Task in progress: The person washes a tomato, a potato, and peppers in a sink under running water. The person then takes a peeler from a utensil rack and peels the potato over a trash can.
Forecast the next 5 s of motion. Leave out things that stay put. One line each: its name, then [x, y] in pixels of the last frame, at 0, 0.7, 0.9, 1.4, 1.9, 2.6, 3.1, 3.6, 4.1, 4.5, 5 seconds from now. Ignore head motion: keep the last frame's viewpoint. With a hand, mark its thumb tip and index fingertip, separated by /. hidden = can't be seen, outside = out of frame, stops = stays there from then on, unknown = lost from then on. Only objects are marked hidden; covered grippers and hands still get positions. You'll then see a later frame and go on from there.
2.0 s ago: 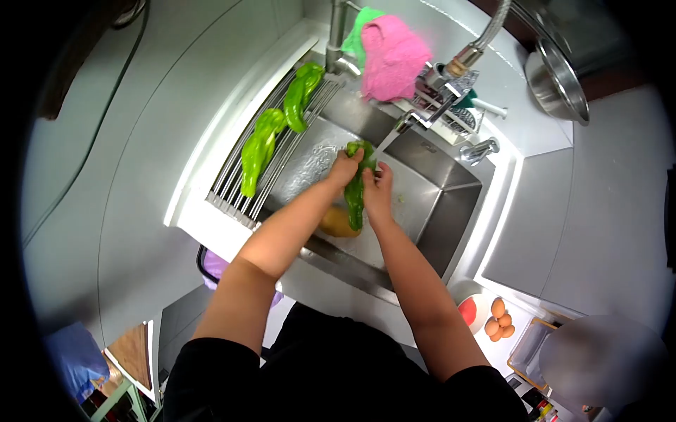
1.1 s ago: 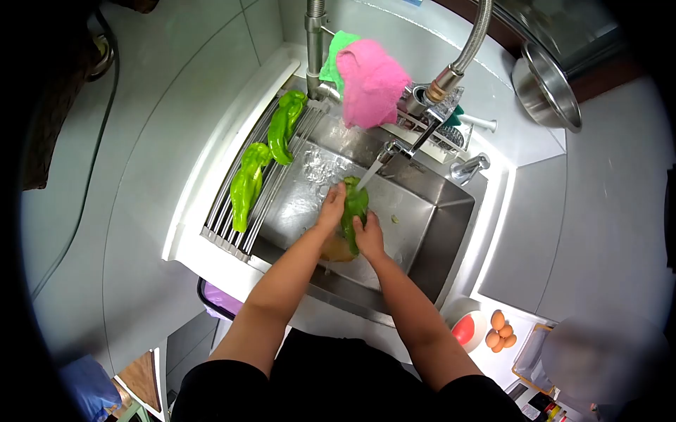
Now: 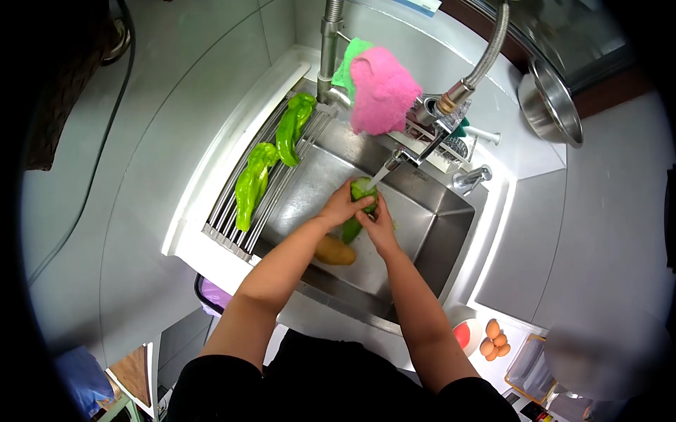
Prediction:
long green pepper: [360, 206] [362, 242] [359, 260] [360, 258] [327, 274] [203, 297] [222, 173] [224, 198] stops
yellow potato: [335, 251] [335, 251] [335, 251] [335, 251] [330, 251] [324, 251] [349, 244] [362, 196] [361, 192] [360, 206] [365, 195]
left hand: [373, 200]/[361, 180] [355, 164]/[341, 150] [363, 223]/[362, 231] [355, 216]/[343, 226] [343, 255]/[318, 234] [191, 286]/[163, 276] [228, 182]/[205, 158] [366, 183]/[358, 174] [357, 166]/[357, 164] [357, 167]/[360, 170] [362, 111]/[364, 106]
right hand: [360, 211]/[371, 190] [367, 226]/[357, 227] [365, 236]/[358, 239] [367, 238]/[358, 242] [333, 263]/[333, 251] [330, 263]/[322, 236] [350, 235]/[346, 232] [372, 179]/[380, 176] [377, 187]/[375, 182] [366, 197]/[366, 193] [370, 192]/[378, 184]

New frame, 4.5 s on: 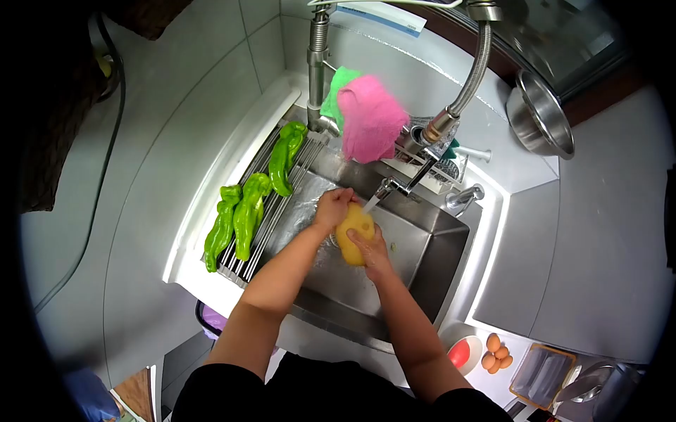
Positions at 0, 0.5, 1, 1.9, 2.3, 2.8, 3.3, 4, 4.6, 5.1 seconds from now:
yellow potato: [354, 233] [358, 222] [360, 229] [360, 281] [363, 278] [360, 271] [368, 267] [364, 268] [364, 287] [366, 277]
left hand: [350, 193]/[353, 196] [352, 138]/[354, 132] [356, 121]/[356, 113] [353, 268]/[356, 260] [356, 269]/[353, 247] [345, 249]/[356, 235] [358, 254]/[358, 230] [356, 248]/[360, 234] [360, 305]/[355, 286] [366, 304]/[380, 288]
right hand: [359, 224]/[360, 219] [363, 219]/[371, 210] [362, 226]/[370, 217] [363, 281]/[375, 268] [387, 263]/[387, 249] [375, 269]/[386, 243] [383, 273]/[395, 239] [376, 267]/[394, 240] [399, 248]/[408, 244] [367, 312]/[391, 264]

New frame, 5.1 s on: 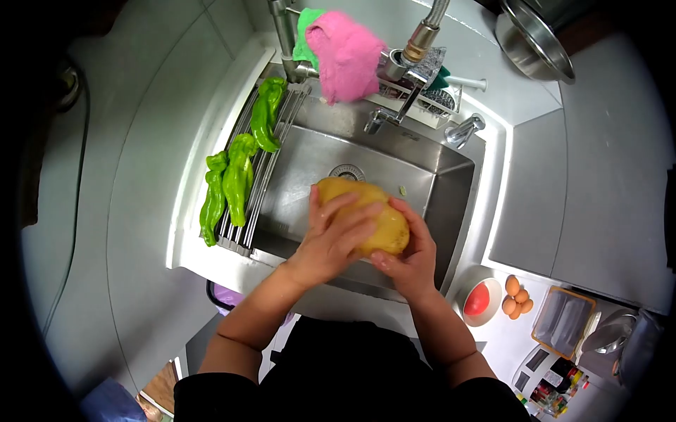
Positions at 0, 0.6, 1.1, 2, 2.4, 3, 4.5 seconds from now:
yellow potato: [361, 216] [363, 222] [357, 240] [334, 246] [361, 233] [361, 242] [402, 277]
left hand: [369, 250]/[380, 228] [354, 220]/[338, 177] [313, 198]/[338, 201] [312, 254]/[350, 228] [340, 257]/[362, 212] [350, 227]/[369, 226] [391, 283]/[401, 264]
right hand: [369, 258]/[389, 200] [416, 214]/[400, 195] [358, 270]/[378, 217] [413, 288]/[416, 267] [432, 304]/[441, 293] [558, 386]/[562, 385] unknown

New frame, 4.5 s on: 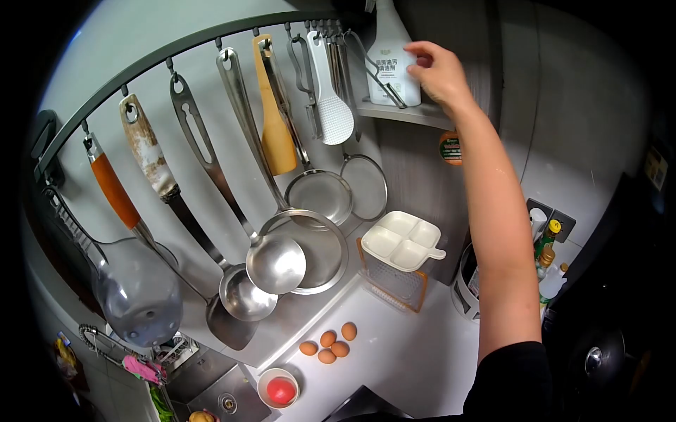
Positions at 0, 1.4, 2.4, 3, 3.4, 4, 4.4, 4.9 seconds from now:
yellow potato: [201, 417] outside [210, 419] outside outside outside outside outside
straight steel peeler with solid handle: hidden [347, 81] [347, 81] [342, 83] [355, 86] [379, 313] [314, 369] outside
left hand: [185, 419]/[193, 412] [188, 419]/[198, 415] [192, 417]/[202, 413] outside/[206, 421] outside/[207, 421] outside/[220, 417] outside outside
right hand: [408, 71]/[407, 52] [333, 154]/[321, 137] [360, 73]/[364, 65] [337, 74]/[351, 64] [352, 65]/[358, 57] [371, 376]/[370, 333] outside outside

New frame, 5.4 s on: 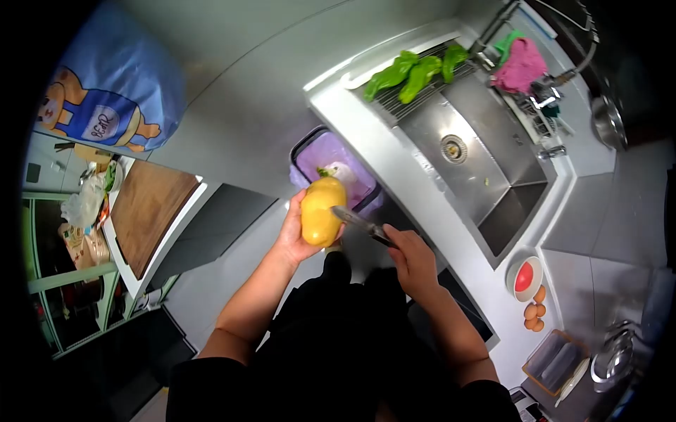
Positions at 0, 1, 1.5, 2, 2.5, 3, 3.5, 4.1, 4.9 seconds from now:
yellow potato: [322, 211] [309, 165] [301, 168] [296, 171] [291, 174] [321, 190] [300, 187] [292, 191] [280, 188]
straight steel peeler with solid handle: [370, 229] [320, 188] [321, 175] [328, 172] [369, 157] [347, 188] [347, 184] [348, 186] [353, 188]
left hand: [303, 186]/[339, 193] [293, 141]/[322, 148] [288, 141]/[317, 154] [279, 145]/[310, 155] [275, 146]/[308, 155] [297, 166]/[334, 175] [284, 162]/[314, 169] [277, 162]/[307, 173] [267, 164]/[295, 172]
right hand: [392, 249]/[387, 226] [351, 194]/[328, 179] [349, 183]/[330, 166] [351, 189]/[343, 161] [380, 175]/[376, 155] [376, 200]/[360, 181] [359, 191]/[354, 175] [362, 197]/[355, 180] [363, 190]/[360, 184]

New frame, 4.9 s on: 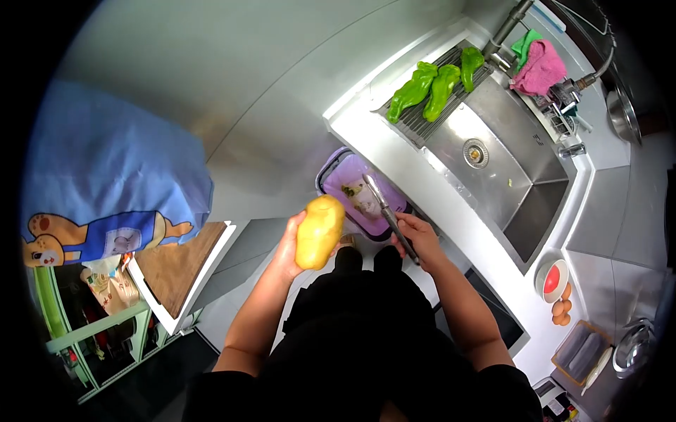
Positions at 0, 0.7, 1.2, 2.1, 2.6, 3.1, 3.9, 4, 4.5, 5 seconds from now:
yellow potato: [319, 232] [355, 225] [502, 261] [585, 306] [582, 305] [580, 303] [560, 302] [550, 303] [460, 294] [340, 251]
straight steel peeler with solid handle: [390, 218] [466, 259] [582, 385] hidden hidden hidden hidden hidden hidden hidden
steel peeler with open loop handle: hidden hidden hidden hidden hidden hidden hidden [599, 396] [546, 305] [408, 274]
left hand: [302, 209]/[331, 212] [347, 197]/[373, 214] [515, 236]/[516, 251] [594, 304]/[588, 297] unknown
right hand: [401, 223]/[396, 214] [457, 282]/[460, 264] [581, 386]/[590, 382] unknown

